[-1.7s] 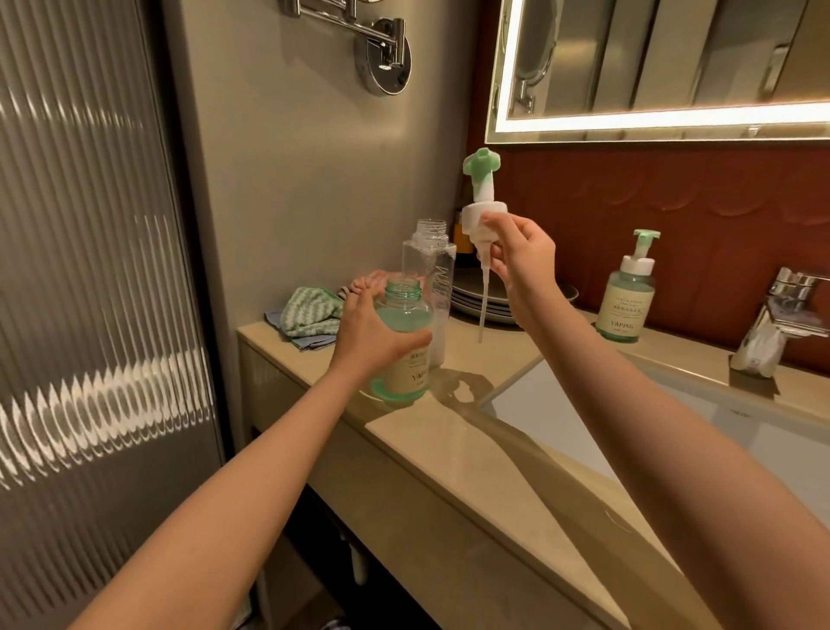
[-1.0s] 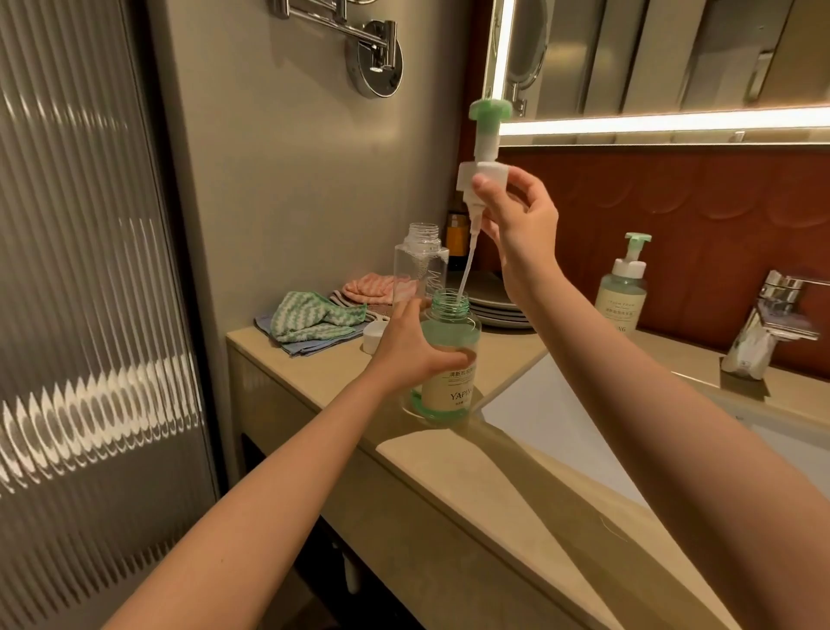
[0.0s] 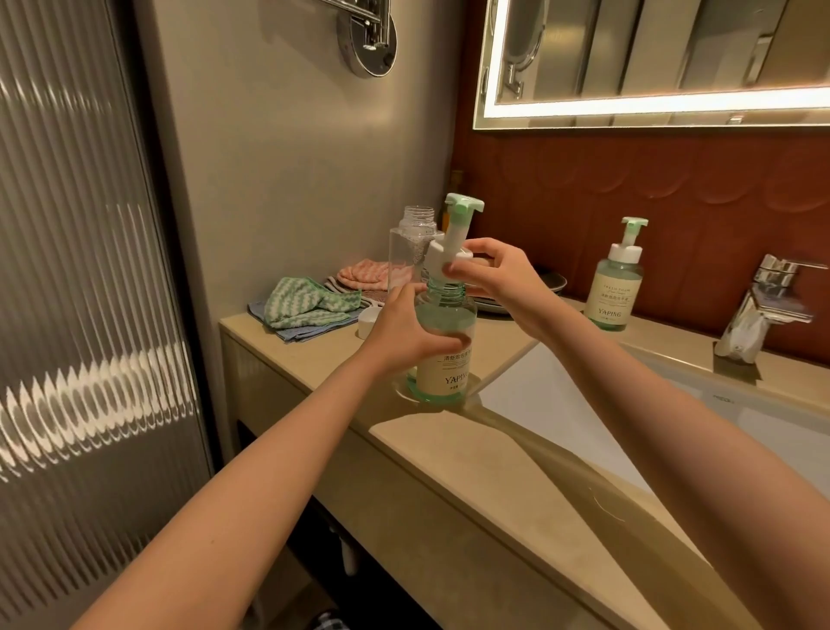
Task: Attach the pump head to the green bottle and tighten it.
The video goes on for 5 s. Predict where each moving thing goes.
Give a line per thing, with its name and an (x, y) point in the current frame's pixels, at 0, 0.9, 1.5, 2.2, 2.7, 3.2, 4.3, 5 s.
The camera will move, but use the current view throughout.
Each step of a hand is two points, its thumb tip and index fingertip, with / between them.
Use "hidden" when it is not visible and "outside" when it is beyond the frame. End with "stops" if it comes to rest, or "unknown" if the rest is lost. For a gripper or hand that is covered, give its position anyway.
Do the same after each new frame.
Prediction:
green and white pump head: (453, 246) (450, 263) stops
left hand: (468, 338)/(427, 275) (468, 340)/(431, 280) (465, 338)/(430, 280) (465, 338)/(429, 282) (468, 338)/(430, 279) (466, 338)/(427, 287) (468, 339)/(431, 282) (472, 342)/(430, 296)
right hand: (439, 267)/(449, 246) (423, 273)/(431, 258) (431, 283)/(432, 263) (432, 281)/(444, 249) (423, 271)/(434, 246) (454, 276)/(449, 252) (415, 279)/(445, 259) (435, 283)/(432, 269)

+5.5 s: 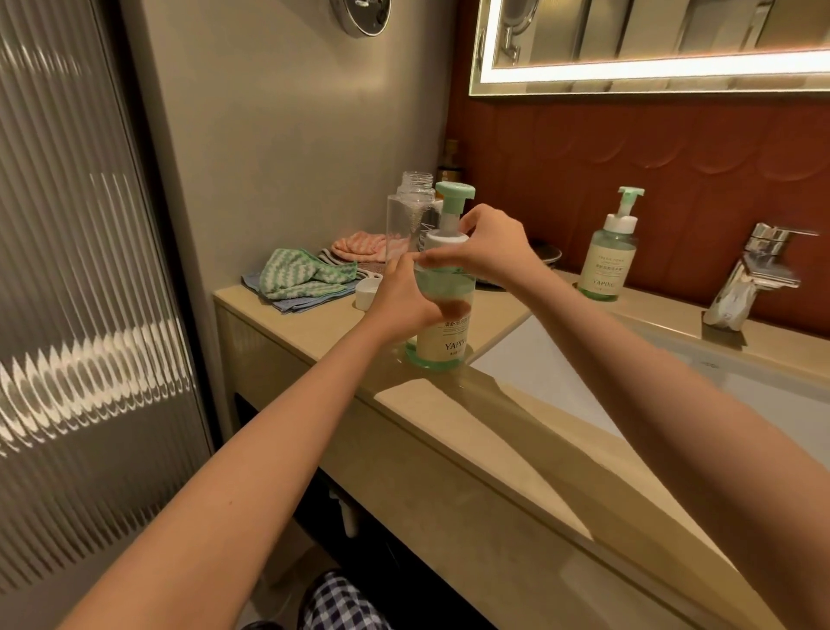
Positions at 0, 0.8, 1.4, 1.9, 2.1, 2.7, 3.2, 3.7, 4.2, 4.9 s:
right hand: (415, 255)/(456, 235) (429, 248)/(426, 237) (430, 262)/(428, 231) (423, 257)/(437, 243) (412, 254)/(451, 236) (444, 260)/(429, 235) (447, 258)/(431, 237) (417, 256)/(444, 245) (407, 251)/(429, 237) (419, 251)/(449, 235)

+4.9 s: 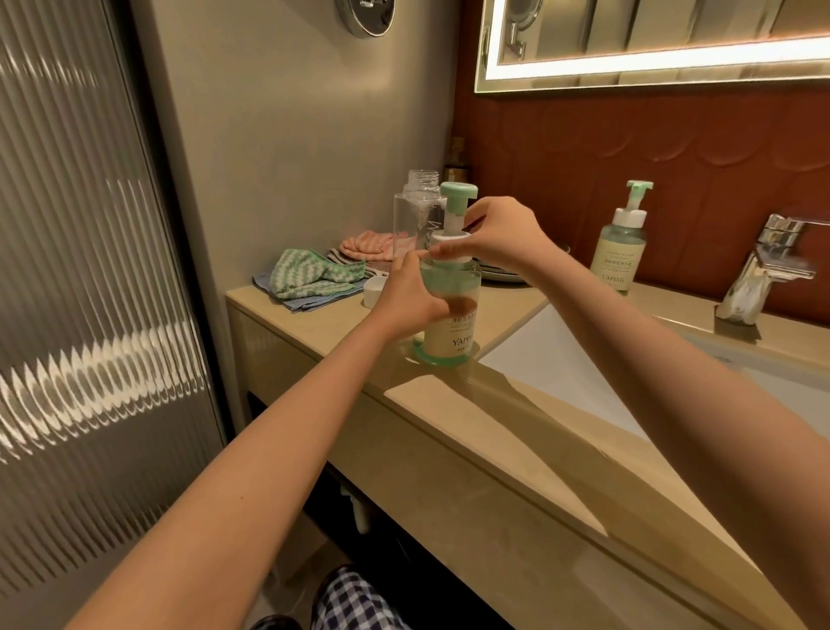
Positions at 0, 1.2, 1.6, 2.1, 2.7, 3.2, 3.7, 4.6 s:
green soap bottle: (450, 312) (448, 312) (446, 314) (504, 294) (653, 267) (686, 271) (683, 265) (668, 247)
green and white pump head: (454, 222) (453, 225) (452, 224) (513, 203) (662, 193) (699, 216) (698, 211) (693, 205)
left hand: (472, 302)/(431, 248) (473, 303)/(433, 250) (472, 296)/(428, 249) (530, 281)/(482, 236) (691, 251)/(622, 230) (715, 270)/(668, 245) (658, 273)/(667, 260) (413, 279)/(448, 267)
right hand: (426, 248)/(456, 232) (422, 253)/(450, 204) (427, 249)/(442, 226) (488, 231)/(517, 203) (612, 284)/(656, 259) (656, 281)/(696, 269) (658, 281)/(713, 270) (435, 262)/(449, 247)

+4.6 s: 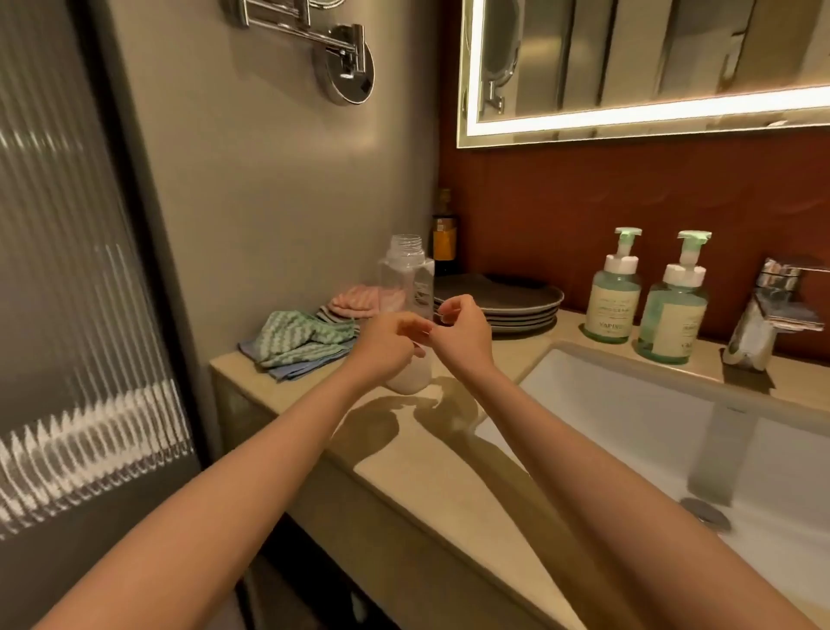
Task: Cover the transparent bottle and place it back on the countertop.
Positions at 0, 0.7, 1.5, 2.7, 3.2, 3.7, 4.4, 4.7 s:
tall transparent bottle: (406, 301) (406, 316) (405, 316) (415, 317) (411, 321) (403, 322) stops
white bottle cap: hidden (372, 344) (373, 177) (429, 243) (413, 242) (406, 244) (401, 246) (396, 247)
left hand: (400, 347)/(436, 331) (377, 378)/(378, 322) (398, 169)/(375, 176) (441, 304)/(411, 266) (430, 299)/(409, 278) (427, 296)/(401, 275) (422, 299)/(402, 276) (423, 300)/(407, 286)
right hand: (422, 326)/(436, 309) (392, 343)/(423, 309) (398, 196)/(429, 149) (444, 252)/(389, 228) (373, 245)/(421, 230) (362, 244)/(397, 227) (364, 237)/(418, 246) (375, 241)/(388, 226)

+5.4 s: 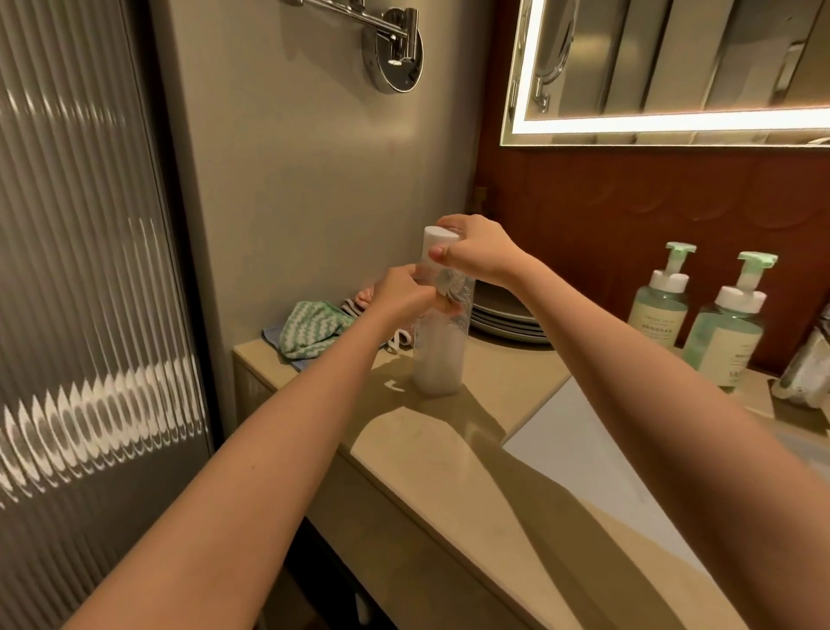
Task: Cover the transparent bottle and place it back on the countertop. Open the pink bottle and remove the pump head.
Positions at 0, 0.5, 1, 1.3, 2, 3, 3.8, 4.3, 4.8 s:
tall transparent bottle: (442, 327) (442, 326) (444, 325) (458, 304) (478, 302) (465, 297) (465, 295) (465, 295) hidden
white bottle cap: (444, 244) (448, 245) (451, 243) (465, 222) (485, 235) (474, 233) (475, 231) (475, 231) hidden
left hand: (459, 304)/(442, 280) (460, 303)/(437, 273) (460, 304)/(437, 273) (474, 293)/(455, 258) (498, 297)/(475, 273) (477, 311)/(457, 284) (583, 302)/(585, 305) outside outside
right hand: (428, 247)/(433, 220) (437, 267)/(444, 240) (435, 261)/(450, 238) (440, 232)/(473, 215) (469, 261)/(499, 237) (465, 288)/(489, 272) (595, 309)/(596, 307) outside outside

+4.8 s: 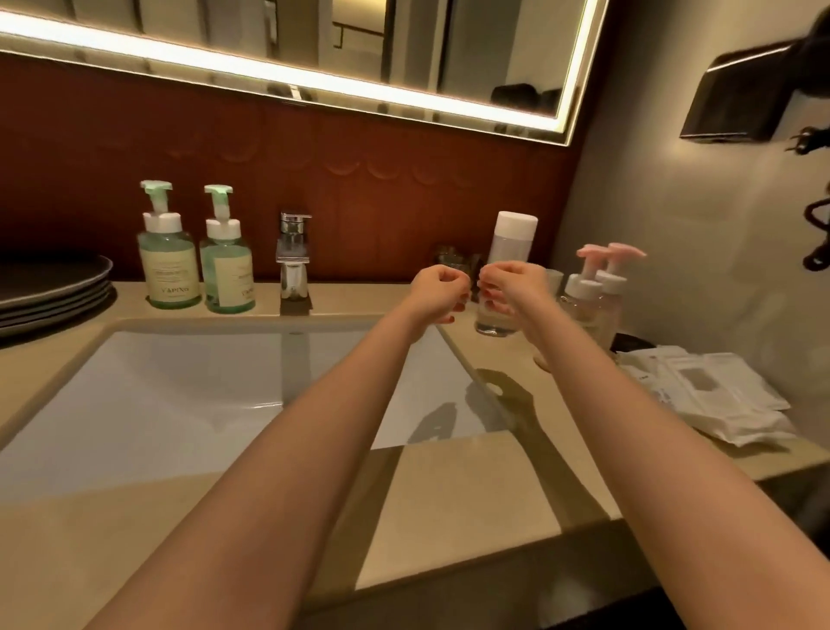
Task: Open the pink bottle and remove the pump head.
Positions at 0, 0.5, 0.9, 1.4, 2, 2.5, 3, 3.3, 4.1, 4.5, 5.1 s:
pink soap bottle: (575, 327) (576, 336) (543, 335) (535, 336) (532, 338) (530, 336) (531, 337) (531, 336) (533, 333) (537, 332) (540, 329)
pink and white pump head: (587, 271) (593, 273) (556, 267) (547, 267) (546, 272) (545, 269) (544, 268) (545, 267) (572, 234) (567, 236) (551, 201)
left hand: (465, 280)/(468, 280) (582, 307)/(552, 289) (573, 318)/(535, 282) (562, 318)/(526, 282) (557, 324)/(526, 287) (556, 326)/(526, 289) (555, 325)/(525, 286) (558, 324)/(527, 286) (567, 323)/(524, 284) (564, 241)/(568, 246) (557, 199)/(554, 202)
right hand: (481, 273)/(479, 273) (601, 284)/(608, 280) (540, 278)/(577, 264) (526, 274)/(552, 268) (522, 294)/(549, 257) (521, 287)/(559, 261) (524, 290)/(552, 265) (527, 285)/(558, 262) (559, 246)/(576, 236) (559, 249)/(577, 242) (513, 317)/(547, 262)

